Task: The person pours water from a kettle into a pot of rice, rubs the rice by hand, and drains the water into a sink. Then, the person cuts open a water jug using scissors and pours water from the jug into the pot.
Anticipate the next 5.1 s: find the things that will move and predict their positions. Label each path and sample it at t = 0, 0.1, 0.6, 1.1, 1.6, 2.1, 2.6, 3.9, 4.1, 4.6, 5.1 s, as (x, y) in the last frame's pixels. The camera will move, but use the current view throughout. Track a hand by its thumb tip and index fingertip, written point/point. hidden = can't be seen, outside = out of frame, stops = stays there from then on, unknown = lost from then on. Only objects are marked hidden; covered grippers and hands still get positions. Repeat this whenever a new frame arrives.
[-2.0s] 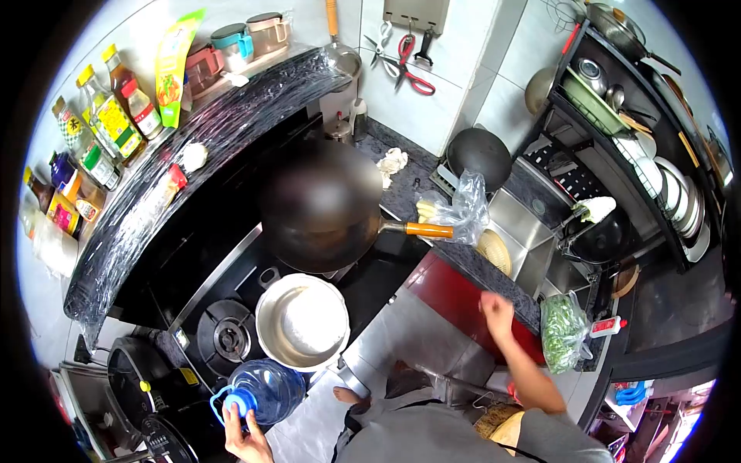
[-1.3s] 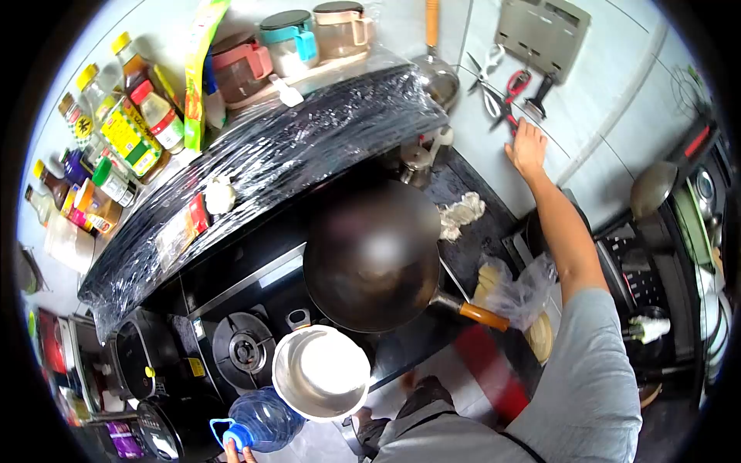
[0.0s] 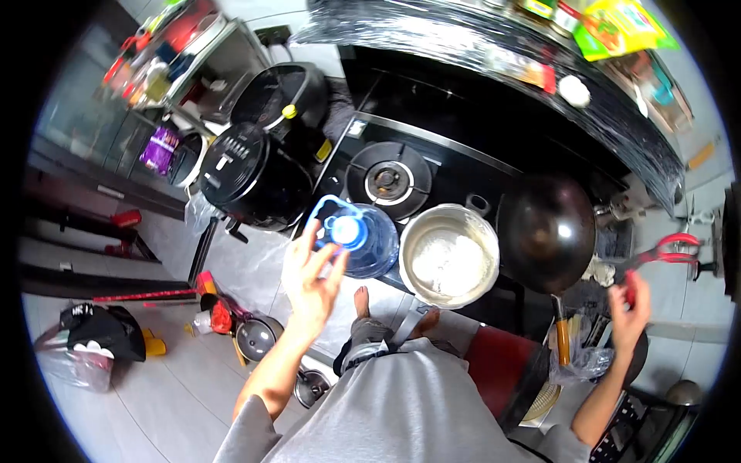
blue plastic water jug: (366, 241) (366, 241) (366, 241) (366, 241) (363, 244) (379, 238) (382, 241) (380, 243) (380, 241) (377, 242) (373, 242)
red-handled scissors: (658, 255) (579, 248) (422, 322) (399, 316) (304, 226) (333, 227) (331, 229) (327, 236) (330, 238) (342, 246) (307, 243)
left hand: (344, 259)/(337, 244) (357, 287)/(344, 260) (378, 343)/(364, 260) (383, 331)/(371, 245) (320, 228)/(301, 216) (333, 230)/(310, 213) (331, 231)/(310, 213) (333, 238)/(311, 216) (333, 238)/(310, 214) (342, 247)/(317, 221) (324, 248)/(297, 221)
right hand: (616, 291)/(627, 273) (563, 312)/(570, 285) (403, 340)/(398, 294) (353, 343)/(394, 274) (327, 234)/(353, 211) (342, 237)/(349, 220) (354, 244)/(346, 221) (336, 227)/(356, 216) (341, 223)/(355, 219) (352, 237)/(355, 219) (352, 240)/(350, 219)

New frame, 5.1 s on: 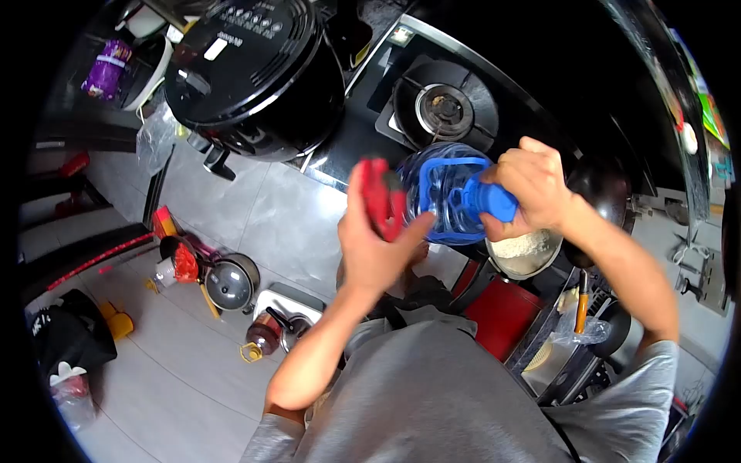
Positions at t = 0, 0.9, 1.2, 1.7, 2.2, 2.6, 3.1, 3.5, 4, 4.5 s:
blue plastic water jug: (449, 194) (466, 202) (463, 199) (432, 180) (429, 176) (472, 192) (483, 218) (477, 216) (478, 215) (478, 206)
red-handled scissors: (383, 199) (359, 150) (357, 160) stops
blue jug cap: (499, 203) (512, 205) (509, 200) (497, 196) (475, 199) (521, 197) (526, 216) (520, 223) (521, 220) (575, 169)
left hand: (423, 214)/(369, 162) (376, 170)/(338, 140) (393, 167)/(358, 132) (492, 203)/(486, 157) (495, 212)/(482, 175) (498, 216)/(494, 171) (492, 216)/(488, 176) (495, 216)/(493, 172) (494, 218)/(492, 175) (502, 218)/(499, 171)
right hand: (486, 216)/(495, 187) (470, 197)/(515, 190) (472, 188)/(517, 191) (482, 196)/(504, 182) (494, 212)/(496, 187) (498, 233)/(505, 174) (508, 234)/(503, 190) (509, 229)/(503, 183) (503, 221)/(503, 183) (565, 159)/(533, 130)

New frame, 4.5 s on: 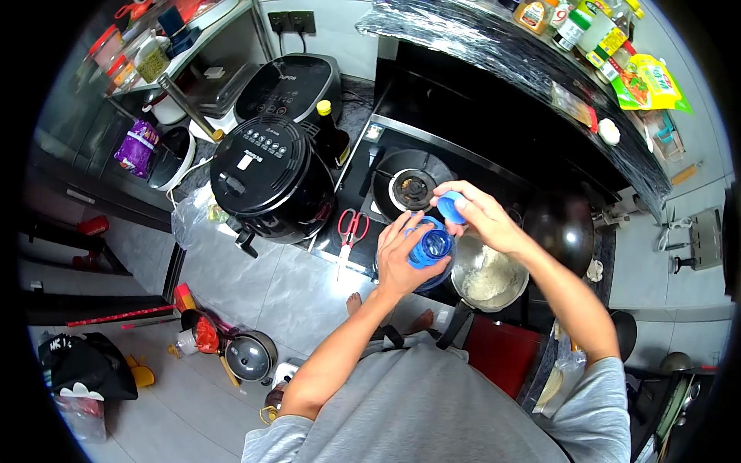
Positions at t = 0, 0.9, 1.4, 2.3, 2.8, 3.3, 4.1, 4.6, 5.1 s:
blue jug cap: (453, 207) (483, 275) (487, 280) (488, 283) (541, 324) (526, 309) stops
left hand: (444, 257)/(432, 225) (459, 280)/(459, 257) (466, 280)/(470, 272) (473, 283)/(480, 265) (445, 315)/(449, 299) (438, 324)/(438, 309) (357, 271)/(362, 269) (382, 253)/(389, 254) (373, 253)/(382, 251)
right hand: (458, 203)/(438, 192) (481, 276)/(478, 242) (502, 289)/(489, 254) (504, 296)/(487, 260) (531, 324)/(540, 315) (518, 302)/(533, 303) (360, 290)/(394, 237) (372, 247)/(377, 239) (404, 265)/(417, 262)

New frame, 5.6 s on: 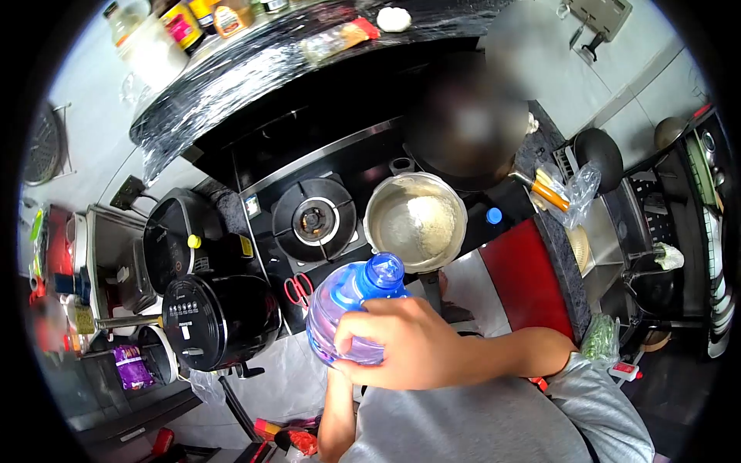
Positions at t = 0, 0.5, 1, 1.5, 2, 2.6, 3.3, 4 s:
blue plastic water jug: (351, 310) (388, 262) (402, 255) (406, 257) (405, 257) (401, 254) stops
left hand: (325, 308)/(332, 294) (333, 301)/(340, 289) (339, 292)/(345, 281) (342, 293)/(348, 280) (336, 294)/(346, 280) (337, 292)/(342, 279) (323, 293)/(338, 280) (311, 294)/(334, 283)
right hand: (343, 366)/(349, 350) (376, 302)/(385, 289) (391, 285)/(401, 274) (399, 277)/(408, 267) stops

